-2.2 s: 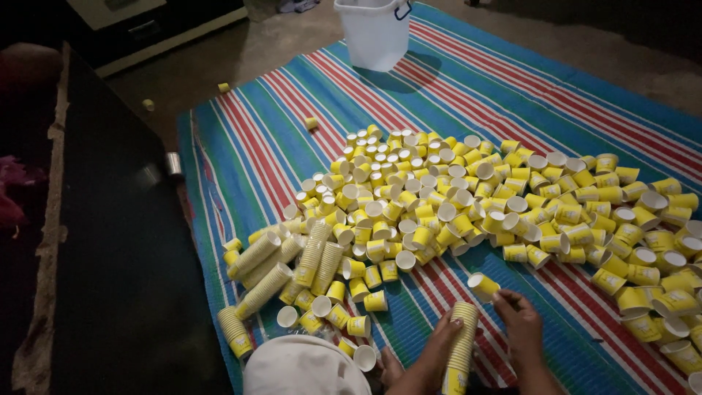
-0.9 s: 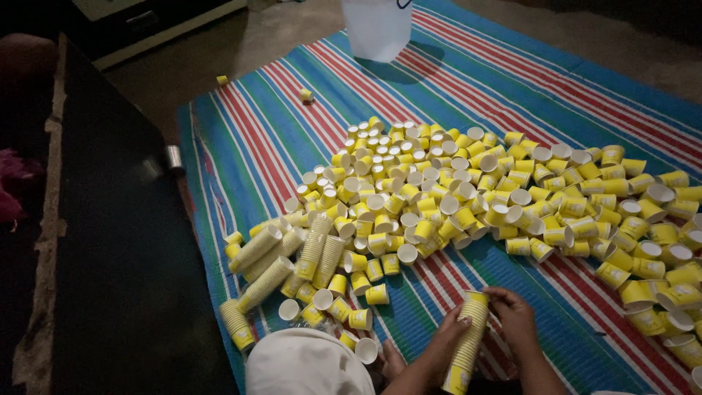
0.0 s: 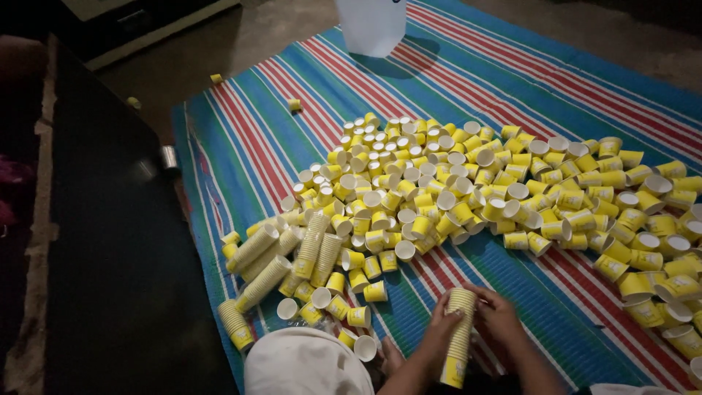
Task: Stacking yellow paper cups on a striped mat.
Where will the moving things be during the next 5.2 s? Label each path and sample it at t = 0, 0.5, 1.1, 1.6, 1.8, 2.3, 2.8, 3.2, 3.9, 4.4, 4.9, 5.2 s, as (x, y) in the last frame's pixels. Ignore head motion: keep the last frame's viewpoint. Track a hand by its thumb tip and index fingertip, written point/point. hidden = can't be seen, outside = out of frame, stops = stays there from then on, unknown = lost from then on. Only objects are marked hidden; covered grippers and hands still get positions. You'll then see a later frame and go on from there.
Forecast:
stack of yellow paper cups: (457, 336) (446, 321) (446, 321) (447, 321) (447, 321) (448, 322) (448, 322) (449, 323) (449, 324) (453, 324) stops
left hand: (459, 312)/(449, 291) (438, 297)/(435, 277) (439, 296)/(435, 278) (441, 297)/(436, 275) (441, 296)/(435, 276) (442, 297)/(434, 276) (444, 297)/(437, 276) (444, 298)/(438, 276) (445, 298)/(437, 277) (451, 300)/(441, 277) stops
right hand: (477, 301)/(466, 286) (452, 382)/(480, 335) (452, 377)/(455, 335) (452, 377)/(455, 331) (452, 377)/(456, 328) (450, 379)/(455, 325) (450, 376)/(455, 325) (447, 377)/(456, 323) (448, 378)/(459, 319) (450, 378)/(464, 319) (438, 380)/(466, 320) (448, 369)/(465, 322)

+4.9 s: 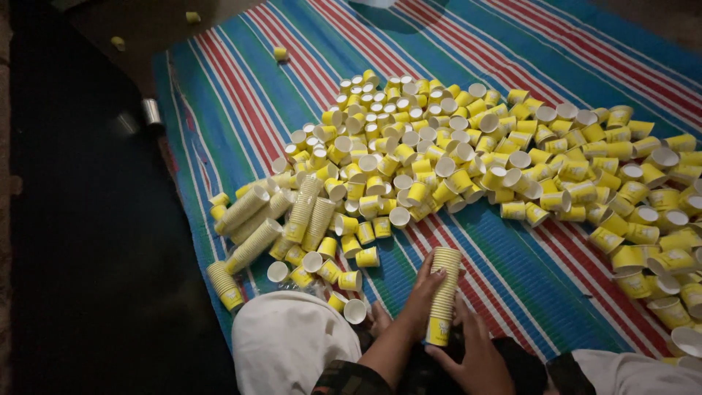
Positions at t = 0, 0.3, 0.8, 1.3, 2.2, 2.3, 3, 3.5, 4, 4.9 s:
stack of yellow paper cups: (443, 296) (446, 296) (447, 297) (448, 299) (449, 302) (450, 301) (450, 303) (452, 305) stops
left hand: (440, 272)/(434, 250) (444, 272)/(438, 249) (446, 274)/(439, 249) (450, 275)/(442, 250) (452, 279)/(443, 252) (453, 279)/(446, 252) (456, 281)/(449, 254) (459, 283)/(453, 256) (461, 287)/(456, 258) (464, 289)/(462, 262)
right hand: (425, 347)/(458, 290) (436, 337)/(456, 293) (438, 335)/(457, 292) (440, 331)/(460, 294) (443, 327)/(467, 295) (443, 326)/(467, 292) (448, 324)/(472, 287) (449, 321)/(476, 289) (451, 322)/(481, 287) (456, 319)/(486, 283)

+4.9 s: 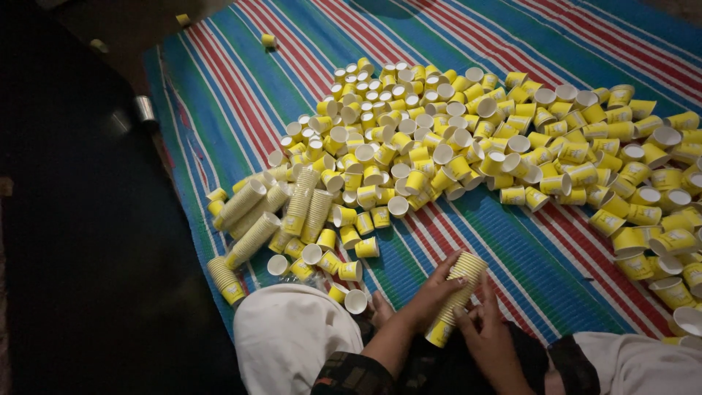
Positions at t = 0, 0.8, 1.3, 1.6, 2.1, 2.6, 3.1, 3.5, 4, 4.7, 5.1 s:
clear plastic sleeve: (301, 280) (301, 280) (301, 280) (301, 280) (301, 280) (301, 280) (301, 280) (292, 268) (246, 230) (417, 277) (415, 299)
left hand: (465, 279)/(462, 252) (466, 280)/(468, 259) (460, 273)/(461, 260) (405, 246)/(408, 239) (247, 268)/(246, 270) (266, 261)/(247, 247) (278, 274)/(249, 257) (260, 269)/(247, 268) (241, 259)/(245, 258) (407, 297)/(407, 270) (399, 287)/(397, 281)
right hand: (457, 310)/(487, 273) (450, 314)/(500, 264) (441, 324)/(483, 263) (442, 316)/(491, 265) (442, 311)/(496, 263) (439, 313)/(489, 259) (442, 312)/(487, 257) (439, 313)/(483, 257) (439, 316)/(483, 258) (446, 306)/(503, 260) (446, 304)/(505, 259)

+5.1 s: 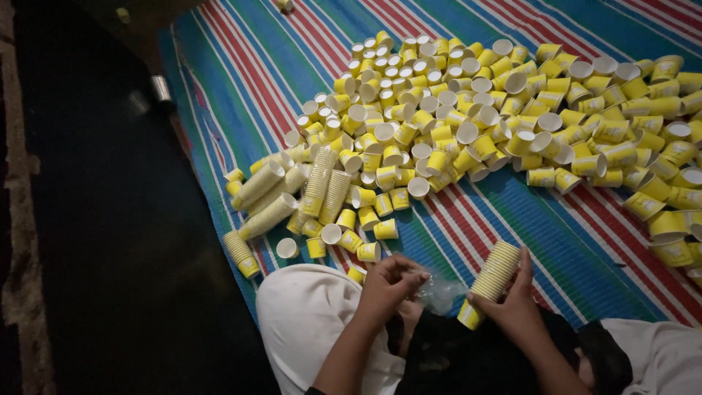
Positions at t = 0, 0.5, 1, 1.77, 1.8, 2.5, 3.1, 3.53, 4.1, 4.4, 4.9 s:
stack of yellow paper cups: (488, 284) (488, 283) (488, 283) (488, 283) (488, 282) (491, 282) (526, 271) (524, 275) (537, 267) (528, 263) (531, 265)
clear plastic sleeve: (439, 292) (449, 280) (449, 282) (461, 293) (462, 293) (455, 280) (435, 260) (462, 255) (456, 264) (448, 267) (447, 273)
left hand: (419, 276)/(416, 270) (424, 284)/(434, 263) (429, 288)/(435, 267) (443, 305)/(443, 275) (445, 308)/(446, 278) (426, 286)/(423, 279) (381, 237)/(380, 233) (447, 261)/(456, 237) (457, 272)/(461, 253) (483, 282)/(479, 254) (480, 271)/(465, 269)
right hand: (467, 293)/(532, 248) (468, 294)/(529, 249) (467, 292)/(529, 247) (469, 296)/(529, 247) (469, 296)/(528, 247) (470, 291)/(534, 246) (503, 280)/(579, 250) (501, 285)/(574, 251) (510, 274)/(597, 254) (502, 272)/(584, 248) (506, 273)/(586, 252)

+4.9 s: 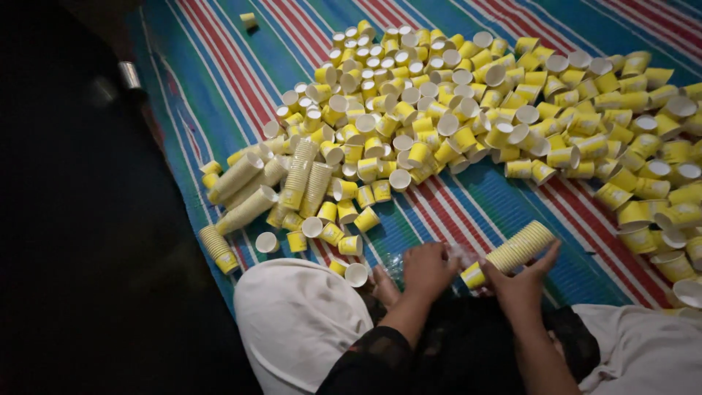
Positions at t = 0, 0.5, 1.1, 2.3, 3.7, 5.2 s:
stack of yellow paper cups: (508, 253) (521, 249) (527, 252) (499, 259) (472, 260) (458, 258)
clear plastic sleeve: (428, 262) (441, 261) (434, 279) (458, 274) (467, 265) (463, 263)
left hand: (459, 260)/(446, 258) (461, 267)/(451, 263) (483, 290)/(480, 276) (480, 292)/(474, 247) (454, 256)/(454, 224) (435, 247)/(433, 248)
right hand: (484, 262)/(560, 240) (495, 259)/(578, 247) (493, 267)/(586, 251) (485, 281)/(555, 249) (472, 277)/(477, 249) (492, 272)/(489, 270)

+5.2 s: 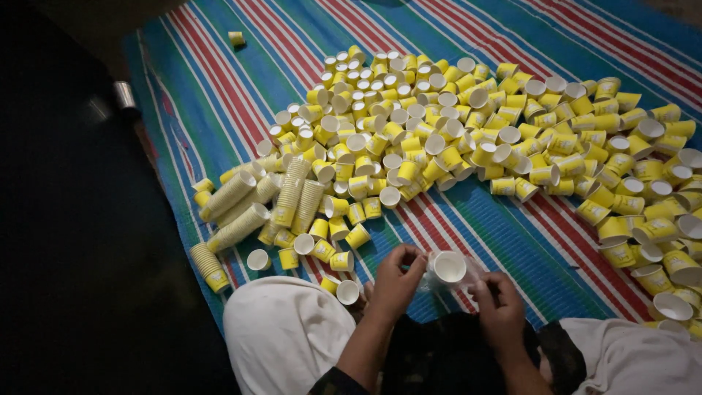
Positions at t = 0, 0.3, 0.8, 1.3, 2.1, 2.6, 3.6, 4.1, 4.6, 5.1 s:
stack of yellow paper cups: (448, 270) (447, 277) (458, 282) (459, 283) (465, 285) (456, 282) (462, 286) (462, 286) (465, 284) (458, 261)
clear plastic sleeve: (452, 274) (456, 278) (461, 283) (463, 282) (468, 282) (456, 282) (458, 288) (457, 288) (460, 285) (458, 261)
left hand: (425, 259)/(423, 260) (433, 262)/(431, 262) (436, 262)/(445, 250) (449, 286)/(461, 272) (451, 291)/(462, 264) (455, 293)/(456, 278) (470, 315)/(461, 262) (470, 311)/(463, 261) (471, 309)/(458, 259) (452, 291)/(447, 255)
right hand: (480, 283)/(477, 281) (492, 287)/(490, 286) (496, 289)/(492, 283) (486, 290)/(491, 272) (457, 302)/(464, 278) (456, 297)/(466, 275) (455, 297)/(466, 284) (457, 294)/(465, 276) (463, 296)/(466, 279) (489, 276)/(512, 257)

